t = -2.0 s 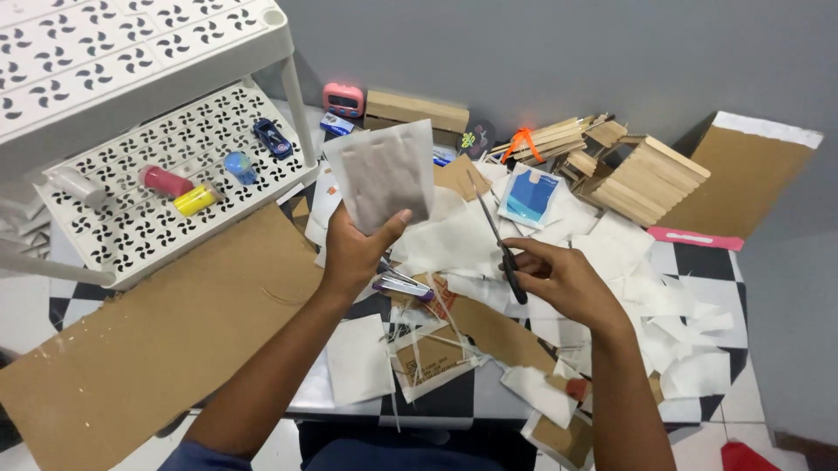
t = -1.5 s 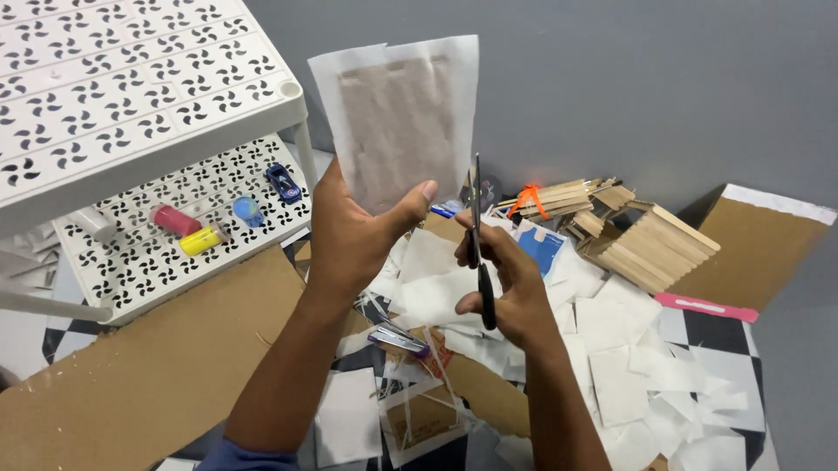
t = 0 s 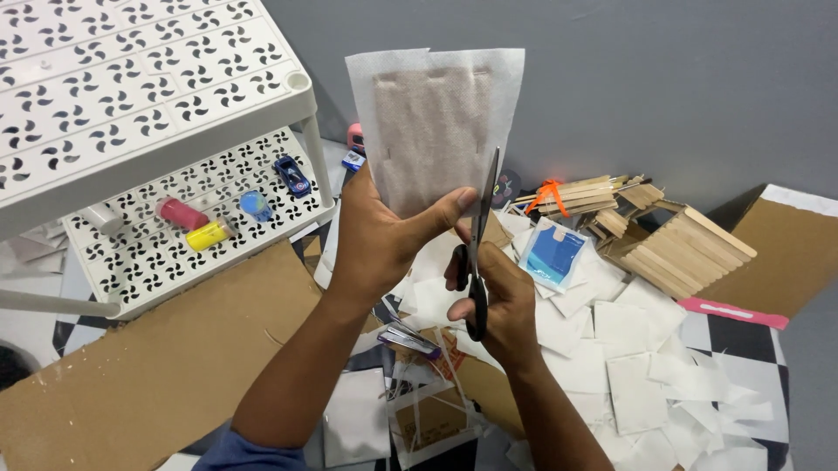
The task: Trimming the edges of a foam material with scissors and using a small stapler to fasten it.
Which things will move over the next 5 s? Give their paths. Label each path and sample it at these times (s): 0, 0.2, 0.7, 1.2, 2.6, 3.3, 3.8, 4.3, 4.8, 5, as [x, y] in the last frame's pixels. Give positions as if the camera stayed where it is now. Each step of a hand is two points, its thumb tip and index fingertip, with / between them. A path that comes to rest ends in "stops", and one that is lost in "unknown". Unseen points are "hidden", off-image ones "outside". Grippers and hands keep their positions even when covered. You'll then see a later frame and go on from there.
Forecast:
foam-covered cardboard rectangle: [432, 131] [441, 135] [450, 141] [451, 144] [473, 161] [487, 172] [494, 181] [506, 192] [511, 197] [511, 205]
black-handled scissors: [477, 242] [478, 244] [485, 245] [486, 243] [499, 240] [512, 243] [519, 239] [536, 236] [542, 233] [552, 234]
left hand: [469, 190]/[438, 150] [473, 193]/[442, 150] [483, 203]/[456, 173] [482, 205]/[453, 170] [497, 223]/[473, 193] [506, 233]/[479, 215] [510, 235]/[487, 220] [519, 246]/[499, 244] [518, 248]/[495, 229] [523, 260]/[500, 240]
right hand: [453, 313]/[458, 226] [452, 320]/[461, 222] [464, 327]/[465, 227] [463, 322]/[465, 229] [471, 308]/[461, 277] [476, 320]/[472, 242] [481, 313]/[475, 249] [493, 311]/[484, 243] [496, 297]/[514, 223] [505, 299]/[516, 218]

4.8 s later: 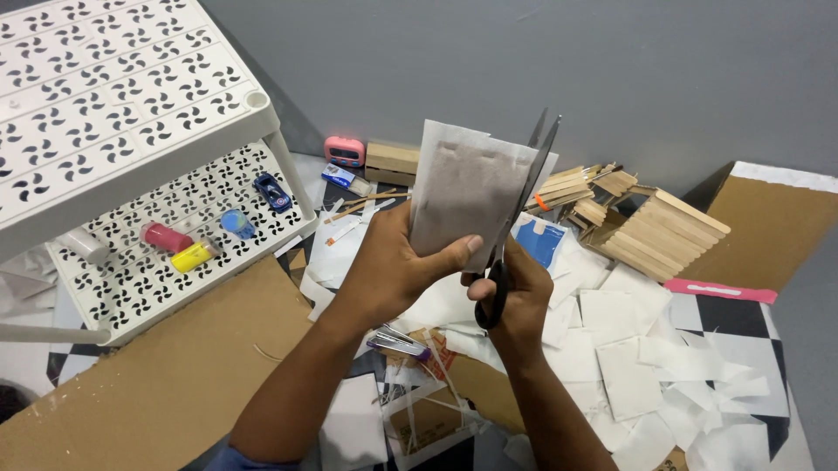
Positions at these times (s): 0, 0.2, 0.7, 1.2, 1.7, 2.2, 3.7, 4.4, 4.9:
foam-covered cardboard rectangle: [471, 196] [473, 204] [476, 234] [493, 189] [391, 150] [405, 156] [435, 180] [455, 186] [466, 223]
black-handled scissors: [509, 229] [516, 229] [605, 216] [601, 215] [468, 239] [471, 236] [500, 225] [521, 222] [599, 214]
left hand: [479, 245]/[461, 229] [486, 256]/[467, 239] [458, 272]/[459, 232] [509, 240]/[499, 219] [432, 196]/[417, 185] [445, 203]/[443, 200] [475, 219]/[461, 197] [480, 244]/[472, 227] [464, 285]/[463, 247]
right hand: [469, 295]/[484, 222] [473, 296]/[483, 216] [527, 243]/[555, 210] [536, 237]/[567, 208] [437, 334]/[439, 232] [439, 328]/[443, 231] [455, 294]/[467, 239] [477, 277]/[489, 249] [513, 247]/[541, 211]

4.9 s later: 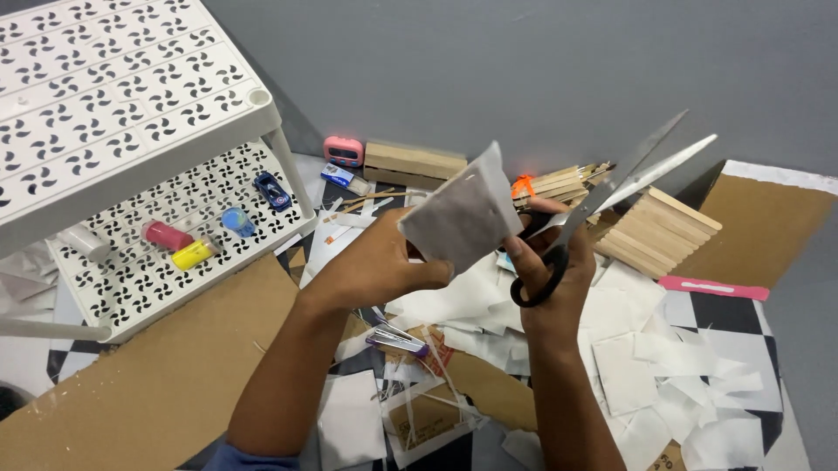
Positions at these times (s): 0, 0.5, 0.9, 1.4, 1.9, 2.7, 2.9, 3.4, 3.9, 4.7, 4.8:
foam-covered cardboard rectangle: [462, 216] [469, 192] [381, 142] [385, 142] [396, 153] [396, 156] [395, 155] [407, 166] [421, 177] [447, 196] [449, 198]
black-handled scissors: [591, 205] [581, 209] [470, 244] [468, 250] [469, 250] [468, 246] [467, 244] [470, 245] [475, 238] [491, 226] [492, 226]
left hand: [460, 276]/[460, 240] [495, 246]/[476, 247] [430, 190]/[412, 185] [429, 193]/[409, 173] [438, 201]/[423, 192] [443, 203]/[425, 196] [441, 206]/[425, 197] [455, 214]/[437, 205] [454, 228]/[441, 220] [468, 253]/[454, 242] [473, 251]/[459, 240]
right hand: [508, 238]/[535, 204] [506, 248]/[528, 219] [448, 331]/[444, 237] [450, 338]/[437, 234] [460, 339]/[440, 243] [453, 327]/[445, 241] [455, 325]/[446, 248] [459, 333]/[448, 244] [453, 317]/[452, 250] [459, 297]/[461, 259] [459, 302]/[462, 260]

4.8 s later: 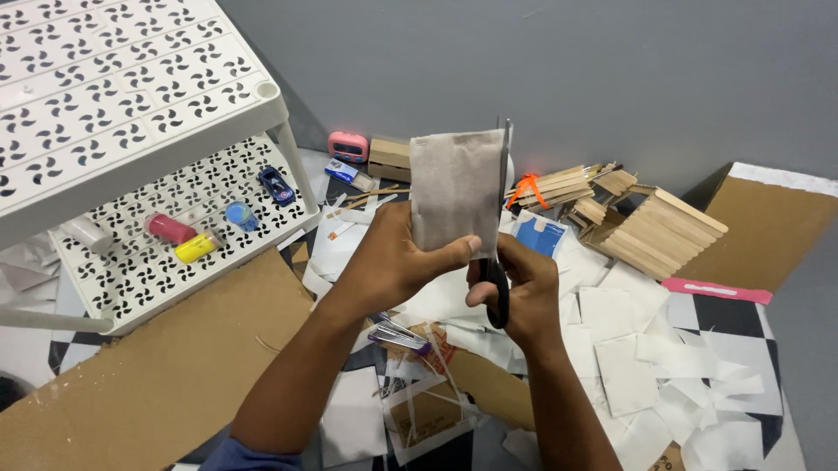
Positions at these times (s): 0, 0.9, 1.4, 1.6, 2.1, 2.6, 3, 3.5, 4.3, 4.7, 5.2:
foam-covered cardboard rectangle: [457, 194] [460, 215] [343, 153] [328, 164] [217, 161] [108, 199] [130, 215] [186, 221] [372, 249] [373, 250] [365, 251]
black-handled scissors: [499, 222] [527, 213] [483, 242] [448, 272] [471, 321] [460, 314] [459, 309] [466, 317] [453, 348] stops
small purple stapler: [399, 338] [399, 338] [399, 338] [399, 338] [399, 338] [399, 338] [399, 338] [399, 338] [394, 333] [406, 336] [455, 314]
left hand: [481, 248]/[466, 236] [460, 260]/[454, 230] [327, 200]/[317, 170] [309, 185]/[296, 170] [183, 166]/[102, 110] [67, 154]/[29, 156] [77, 178]/[41, 189] [71, 201]/[43, 226] [371, 255]/[365, 234] [371, 260]/[369, 237] [364, 250]/[364, 243]
right hand: [465, 298]/[468, 257] [489, 282]/[495, 227] [490, 297]/[513, 254] [472, 321]/[508, 296] [483, 366]/[508, 345] [493, 363]/[490, 336] [493, 364]/[488, 338] [496, 369]/[497, 327] [392, 346]/[387, 313] [395, 344]/[398, 318] [440, 326]/[443, 281]

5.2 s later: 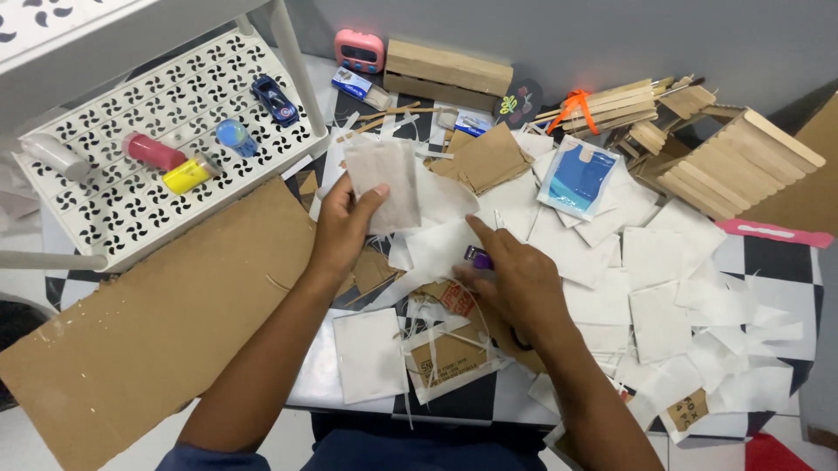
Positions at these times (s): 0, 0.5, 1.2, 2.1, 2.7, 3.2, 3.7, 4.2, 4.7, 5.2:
foam-covered cardboard rectangle: [384, 187] [413, 218] [364, 183] [435, 232] [472, 244] [469, 247] [456, 244] [450, 246] [445, 239] [444, 243]
small purple stapler: [482, 259] [486, 236] [688, 255] [468, 335] [485, 334] stops
large white foam sheet: [439, 229] [451, 241] [538, 134] [480, 264] [436, 259] [447, 245] [447, 240] [447, 247] [455, 243] [456, 243]
left hand: [383, 187]/[382, 178] [403, 217]/[401, 225] [359, 183]/[365, 164] [419, 223]/[427, 237] [423, 249]/[399, 236] [421, 236]/[410, 202] [435, 244]/[448, 217] [434, 250]/[445, 227] [429, 247]/[441, 227] [427, 249]/[442, 228]
right hand: [466, 272]/[471, 223] [483, 244]/[473, 207] [653, 197]/[641, 193] [461, 349]/[467, 314] [488, 262]/[515, 203] [490, 263]/[512, 201] [476, 257]/[500, 195] [467, 251]/[496, 191] [475, 225]/[481, 201] [465, 230]/[471, 208]

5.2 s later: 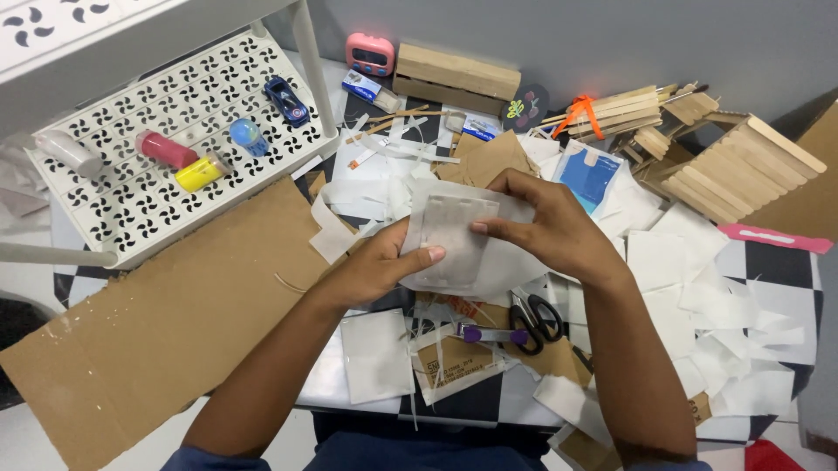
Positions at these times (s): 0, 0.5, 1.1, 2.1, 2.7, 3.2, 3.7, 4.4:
foam-covered cardboard rectangle: [454, 242] [455, 239] [453, 242] [419, 208] [429, 201] [463, 158] [485, 180] [469, 180]
black-handled scissors: [517, 296] [517, 296] [517, 296] [517, 296] [579, 320] [714, 387] [713, 343] [598, 301]
small purple stapler: [494, 335] [494, 335] [494, 335] [501, 339] [508, 371] stops
large white foam sheet: [471, 239] [471, 236] [469, 239] [454, 212] [458, 201] [472, 149] [493, 171] [477, 172]
left hand: [438, 247]/[452, 227] [442, 249]/[451, 226] [443, 247]/[454, 224] [417, 209]/[411, 173] [428, 206]/[424, 170] [465, 169]/[449, 122] [484, 191]/[475, 152] [468, 188]/[456, 160]
right hand: [476, 230]/[481, 207] [475, 230]/[482, 204] [471, 234]/[480, 206] [531, 330]/[530, 320] [530, 339]/[532, 300] [601, 413]/[536, 338] [550, 368]/[497, 299] [518, 365]/[484, 285]

